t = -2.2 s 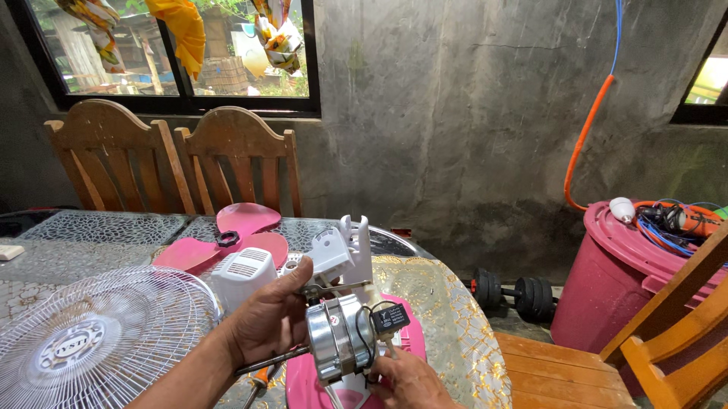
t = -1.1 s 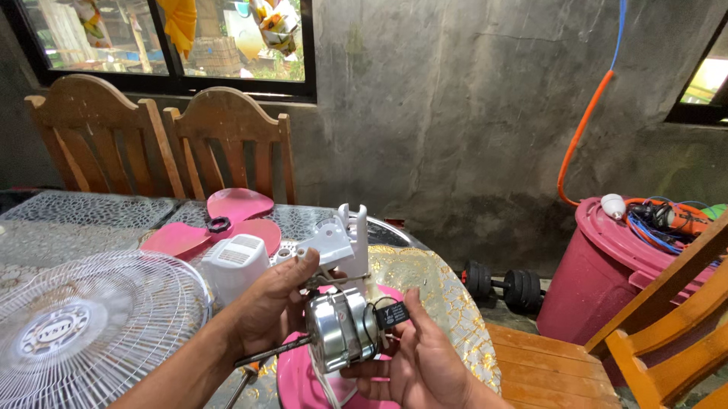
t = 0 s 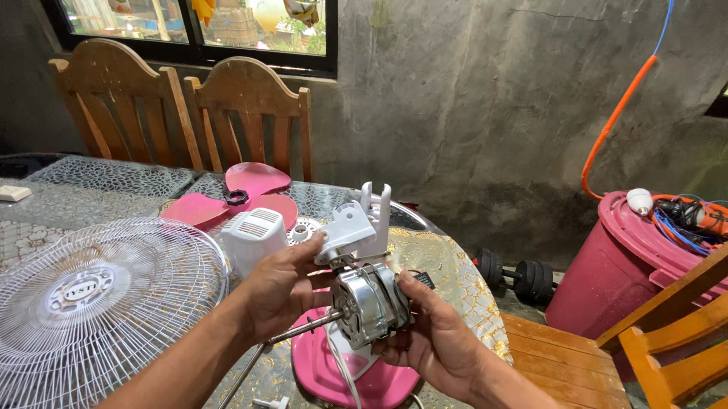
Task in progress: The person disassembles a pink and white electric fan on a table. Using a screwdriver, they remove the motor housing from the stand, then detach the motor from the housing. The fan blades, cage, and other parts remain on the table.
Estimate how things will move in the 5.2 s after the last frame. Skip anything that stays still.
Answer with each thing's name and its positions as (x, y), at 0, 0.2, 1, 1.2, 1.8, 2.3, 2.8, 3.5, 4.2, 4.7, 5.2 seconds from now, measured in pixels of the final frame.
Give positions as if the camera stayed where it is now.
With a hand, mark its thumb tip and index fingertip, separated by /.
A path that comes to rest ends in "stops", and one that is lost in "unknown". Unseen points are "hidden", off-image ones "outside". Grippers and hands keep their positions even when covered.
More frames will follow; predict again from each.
silver fan motor with white bracket: (369, 300) (371, 299) (374, 300) (375, 301) (356, 318) (335, 316) (332, 318) (331, 309) (324, 292) (334, 302) (332, 308)
orange-handled screwdriver: (257, 354) (257, 354) (257, 354) (257, 354) (257, 354) (257, 354) (254, 361) (232, 379) (328, 385) (405, 326) (404, 249)
left hand: (320, 234)/(344, 246) (317, 233)/(344, 246) (325, 235)/(353, 243) (326, 237)/(352, 245) (323, 235)/(364, 258) (323, 232)/(347, 259) (321, 227)/(348, 260) (316, 222)/(349, 253) (308, 206)/(339, 244) (307, 218)/(337, 245) (332, 238)/(344, 244)
right hand: (411, 276)/(377, 293) (410, 270)/(378, 291) (413, 274)/(390, 286) (410, 276)/(394, 297) (395, 304)/(362, 314) outside (264, 359)/(253, 350) (272, 358)/(257, 345) (357, 371)/(341, 370) (411, 297)/(386, 292) (422, 276)/(389, 221)

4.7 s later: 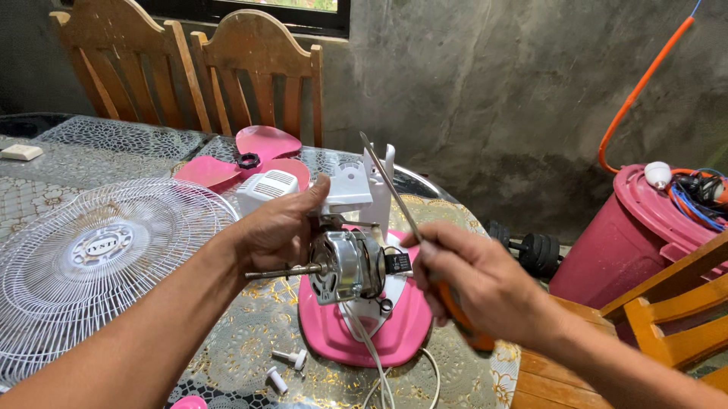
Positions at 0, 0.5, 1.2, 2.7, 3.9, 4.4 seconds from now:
orange-handled screwdriver: (435, 273) (432, 197) (451, 192) (365, 114) (363, 103) (373, 106)
left hand: (321, 178)/(350, 206) (346, 198)/(357, 205) (346, 200)/(355, 201) (348, 206)/(347, 212) (350, 202)/(357, 211) (354, 205)/(357, 211)
right hand: (428, 256)/(401, 251) (443, 233)/(407, 179) (448, 203)/(454, 189) (383, 57)/(420, 38) (379, 80)/(381, 65) (366, 51)/(373, 27)

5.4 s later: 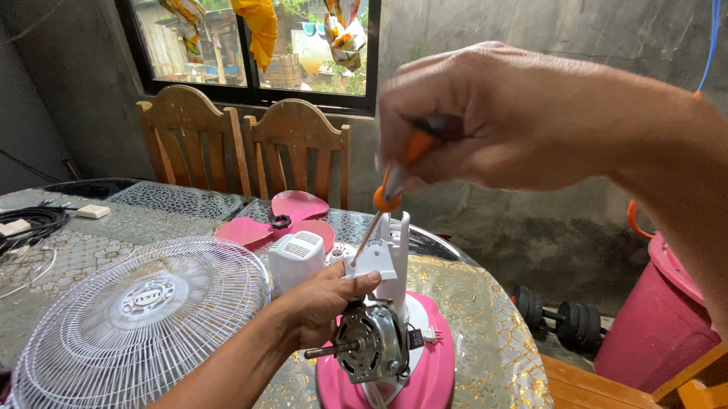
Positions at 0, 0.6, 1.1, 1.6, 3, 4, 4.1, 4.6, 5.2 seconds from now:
silver fan motor with white bracket: (371, 337) (370, 338) (368, 338) (370, 337) (371, 340) (356, 338) (356, 340) (358, 338) (363, 341)
orange-handled screwdriver: (387, 198) (380, 192) (382, 190) (387, 199) (356, 182) (385, 337) (387, 353) outside (329, 408)
right hand: (394, 194)/(402, 169) (383, 183)/(369, 174) (399, 157)/(393, 135) (392, 145)/(431, 142) (383, 128)/(398, 117) (393, 293)/(401, 296) (399, 318)/(409, 317) outside outside

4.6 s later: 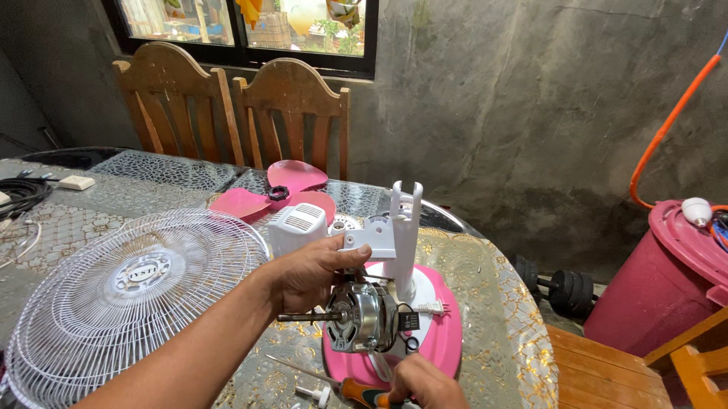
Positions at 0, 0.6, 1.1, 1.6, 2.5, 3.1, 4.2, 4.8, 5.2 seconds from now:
silver fan motor with white bracket: (363, 312) (367, 315) (370, 315) (385, 310) (429, 241) (437, 236) (422, 281) (429, 285) (435, 277)
orange-handled screwdriver: (350, 389) (334, 381) (331, 393) (325, 394) stops
left hand: (368, 247)/(373, 251) (370, 250)/(380, 254) (371, 247)/(382, 252) (367, 237)/(392, 252) (364, 211)/(407, 213) (359, 205)/(391, 202) (361, 185)/(400, 215) (400, 229)/(391, 245) (410, 236)/(386, 239)
right hand: (384, 401)/(404, 400) outside/(363, 401) outside/(358, 396) (405, 319)/(366, 338) (425, 227)/(416, 236) (426, 228)/(424, 240) (418, 310)/(428, 274) (405, 324)/(416, 281) (408, 311)/(421, 270)

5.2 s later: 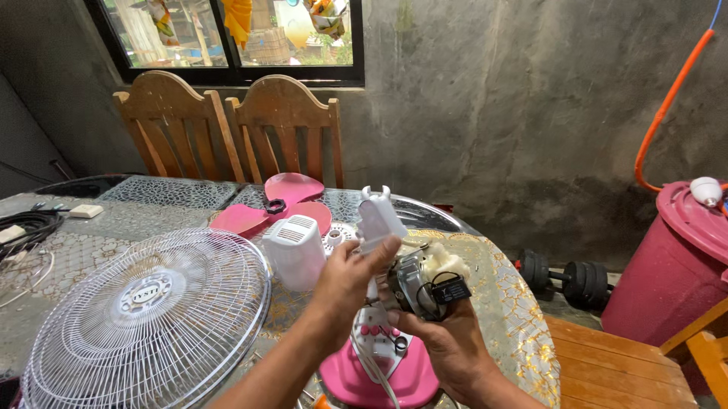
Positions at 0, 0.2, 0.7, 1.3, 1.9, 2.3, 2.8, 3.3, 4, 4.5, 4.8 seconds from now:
silver fan motor with white bracket: (421, 281) (408, 278) (398, 283) (383, 292) (375, 304) (359, 311) (353, 303) stops
orange-handled screwdriver: (322, 402) (322, 402) (322, 402) (322, 402) (324, 407) (330, 395) (424, 294) (381, 205) (364, 216) (367, 206) (367, 205)
left hand: (390, 242)/(373, 246) (417, 266)/(336, 264) (381, 247)/(403, 267) (378, 256)/(396, 265) (371, 277)/(369, 265) (355, 286)/(354, 264) (348, 286)/(350, 262) (350, 295)/(350, 269) (350, 296)/(345, 266) stops
right hand: (396, 317)/(409, 275) (389, 313)/(400, 281) (371, 319)/(387, 284) (374, 335)/(386, 293) outside (362, 408)/(360, 378) (449, 256)/(444, 239) (384, 127)/(395, 124) (366, 143)/(381, 142) (369, 137)/(383, 133) (369, 134)/(381, 132)

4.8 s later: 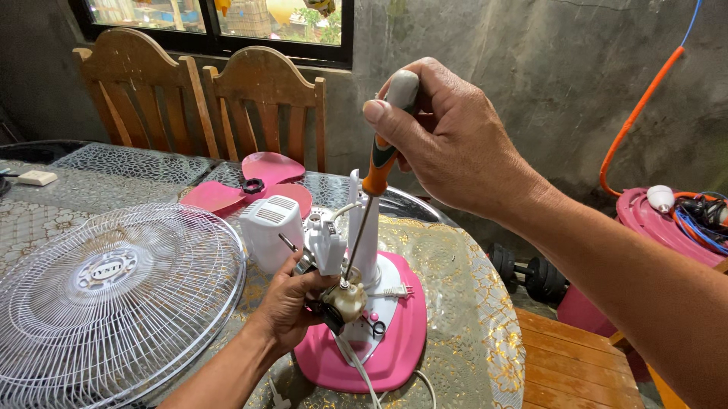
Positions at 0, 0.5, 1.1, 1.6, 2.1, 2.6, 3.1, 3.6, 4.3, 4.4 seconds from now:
silver fan motor with white bracket: (334, 293) (334, 293) (333, 299) (335, 302) (336, 303) stops
left hand: (333, 279)/(329, 248) (335, 275)/(331, 249) (327, 265)/(330, 250) (329, 267)/(334, 256) (334, 263)/(334, 259) (331, 269)/(334, 260) (329, 266)/(333, 264) (328, 270)/(329, 263) (333, 270)/(333, 262) (335, 270)/(334, 261)
right hand: (373, 110)/(384, 110) (368, 113)/(383, 110) (349, 125)/(383, 111) (358, 133)/(387, 115) (359, 135)/(378, 121) (373, 163)/(351, 120) (355, 141)/(393, 150) (372, 157)/(378, 149) (348, 139)/(375, 130) (350, 150)/(380, 131)

